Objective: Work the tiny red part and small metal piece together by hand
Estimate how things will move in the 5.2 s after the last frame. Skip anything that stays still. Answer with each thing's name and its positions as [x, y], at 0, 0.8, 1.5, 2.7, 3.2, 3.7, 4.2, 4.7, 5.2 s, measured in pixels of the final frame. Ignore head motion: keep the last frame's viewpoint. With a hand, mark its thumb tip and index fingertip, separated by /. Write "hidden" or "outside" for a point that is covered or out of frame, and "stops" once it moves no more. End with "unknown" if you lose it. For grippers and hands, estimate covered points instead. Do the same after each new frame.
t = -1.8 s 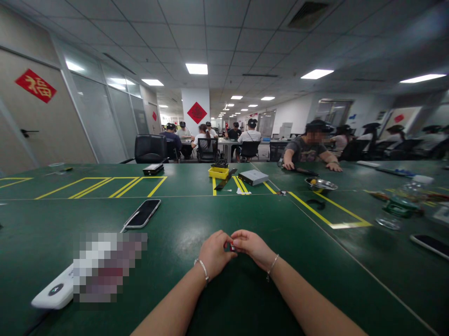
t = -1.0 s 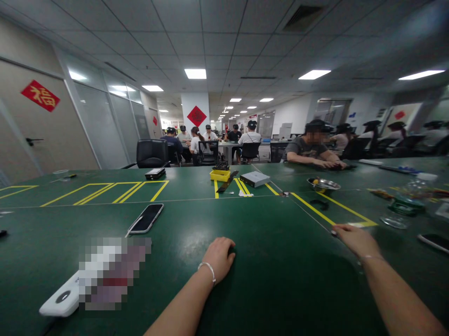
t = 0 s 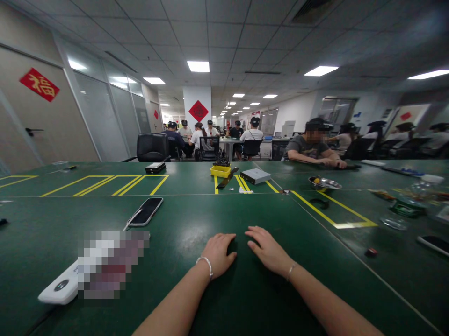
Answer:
tiny red plastic part: [373, 251] hidden hidden hidden [321, 227] [236, 228] [237, 236] stops
small metal piece: [369, 253] hidden hidden hidden [227, 232] [228, 232] [228, 235] [229, 232] [230, 236]
left hand: [235, 254]/[236, 236] [235, 253]/[238, 244] [235, 253]/[238, 245] [229, 232]/[229, 229] [231, 236]/[229, 230] [231, 238]/[231, 230] [230, 239]/[231, 231] [227, 230]/[232, 236] [233, 238]/[233, 236]
right hand: [250, 244]/[245, 234] [352, 246]/[350, 246] [338, 229]/[337, 232] [341, 237]/[347, 239] [324, 231]/[319, 228] [238, 230]/[239, 226] [238, 234]/[237, 231] [240, 230]/[237, 231] [235, 234]/[234, 231]

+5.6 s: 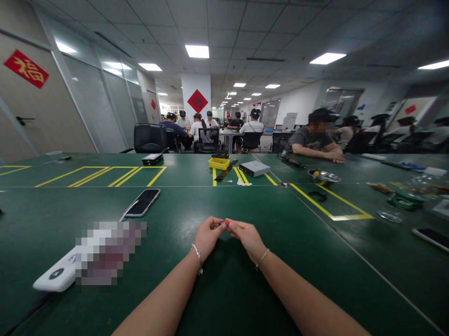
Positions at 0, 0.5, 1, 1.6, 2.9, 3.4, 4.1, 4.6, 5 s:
tiny red plastic part: [227, 223] [226, 222] [226, 224] [226, 226] [229, 230] [279, 232] [355, 234] [355, 234] [344, 227]
small metal piece: [224, 224] [223, 223] [225, 225] [229, 227] [231, 232] [280, 234] [352, 237] [352, 237] hidden
left hand: [228, 226]/[225, 224] [226, 226]/[224, 224] [230, 230]/[227, 223] [227, 228]/[226, 224] [231, 232]/[228, 226] [232, 234]/[232, 230] [233, 241]/[235, 230] [239, 248]/[236, 229] [236, 247]/[236, 231]
right hand: [230, 224]/[226, 220] [228, 228]/[223, 221] [228, 233]/[225, 225] [227, 233]/[225, 220] [228, 236]/[227, 232] [305, 213]/[307, 212] [305, 218]/[310, 209] [276, 223]/[271, 213] [341, 234]/[334, 233]

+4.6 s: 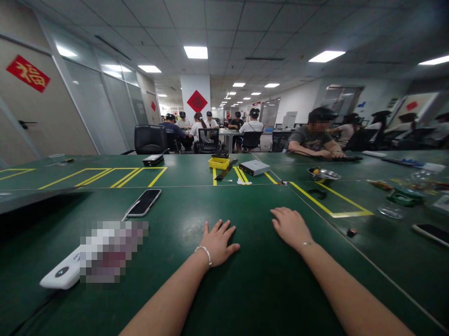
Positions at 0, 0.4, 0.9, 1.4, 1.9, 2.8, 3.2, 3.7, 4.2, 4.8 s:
tiny red plastic part: [354, 231] [343, 223] [333, 217] [336, 227] [336, 227] [272, 214] [235, 224] [233, 225] [233, 227] hidden
small metal piece: [350, 233] hidden hidden hidden hidden [230, 227] [229, 229] [230, 226] [231, 228] hidden
left hand: [239, 246]/[236, 228] [236, 245]/[236, 229] [236, 245]/[236, 230] [236, 238]/[235, 227] [229, 226]/[230, 227] [232, 230]/[232, 227] [232, 235]/[229, 229] [230, 229]/[232, 228] [233, 231]/[232, 233] [230, 226]/[230, 227]
right hand: [275, 221]/[271, 212] [340, 231]/[334, 230] [336, 220]/[332, 219] [255, 227]/[247, 223] [290, 213]/[289, 203] [271, 214]/[269, 211] [235, 222]/[239, 221] [235, 224]/[233, 222] [233, 225]/[233, 223] [230, 233]/[224, 221]

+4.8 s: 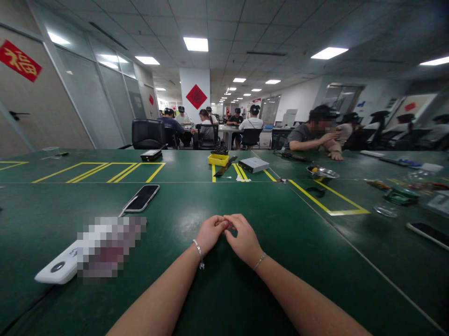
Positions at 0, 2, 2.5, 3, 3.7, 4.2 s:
left hand: [229, 223]/[229, 224] [232, 228]/[233, 227] [229, 232]/[232, 223] [231, 238]/[234, 226] stops

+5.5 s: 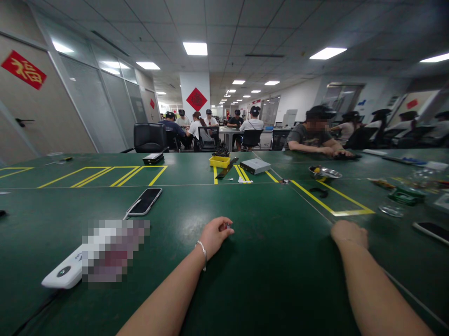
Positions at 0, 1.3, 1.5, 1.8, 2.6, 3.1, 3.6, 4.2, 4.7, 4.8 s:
left hand: [232, 231]/[232, 225] [226, 220]/[230, 230] [229, 224]/[231, 229] [230, 230]/[231, 225] [232, 228]/[232, 226] stops
right hand: [337, 228]/[337, 230] [237, 221]/[236, 222] [238, 220]/[235, 221] [239, 218]/[235, 219] [232, 221]/[232, 221] [235, 217]/[231, 222] stops

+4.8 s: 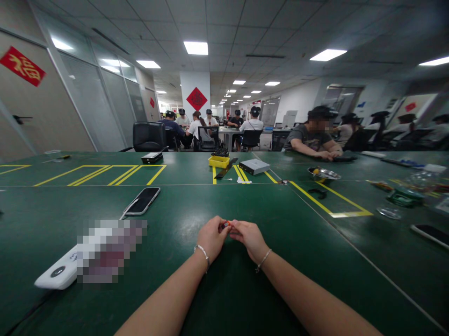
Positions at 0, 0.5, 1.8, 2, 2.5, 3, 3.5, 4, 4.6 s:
tiny red plastic part: [229, 224] [273, 205] [360, 234] [360, 234] [349, 227] [340, 221] [332, 216] [339, 228] hidden
small metal piece: [226, 225] hidden [355, 235] [355, 235] [346, 231] [339, 227] [335, 217] hidden hidden
left hand: [228, 227]/[226, 227] [230, 235]/[229, 228] [236, 246]/[237, 226] [234, 245]/[236, 228] [234, 245]/[236, 230] [234, 244]/[235, 230] [234, 242]/[235, 230] [237, 236]/[239, 232] [230, 227]/[229, 223]
right hand: [232, 221]/[227, 225] [275, 207]/[275, 206] [237, 241]/[230, 229] [287, 218]/[281, 211] unknown

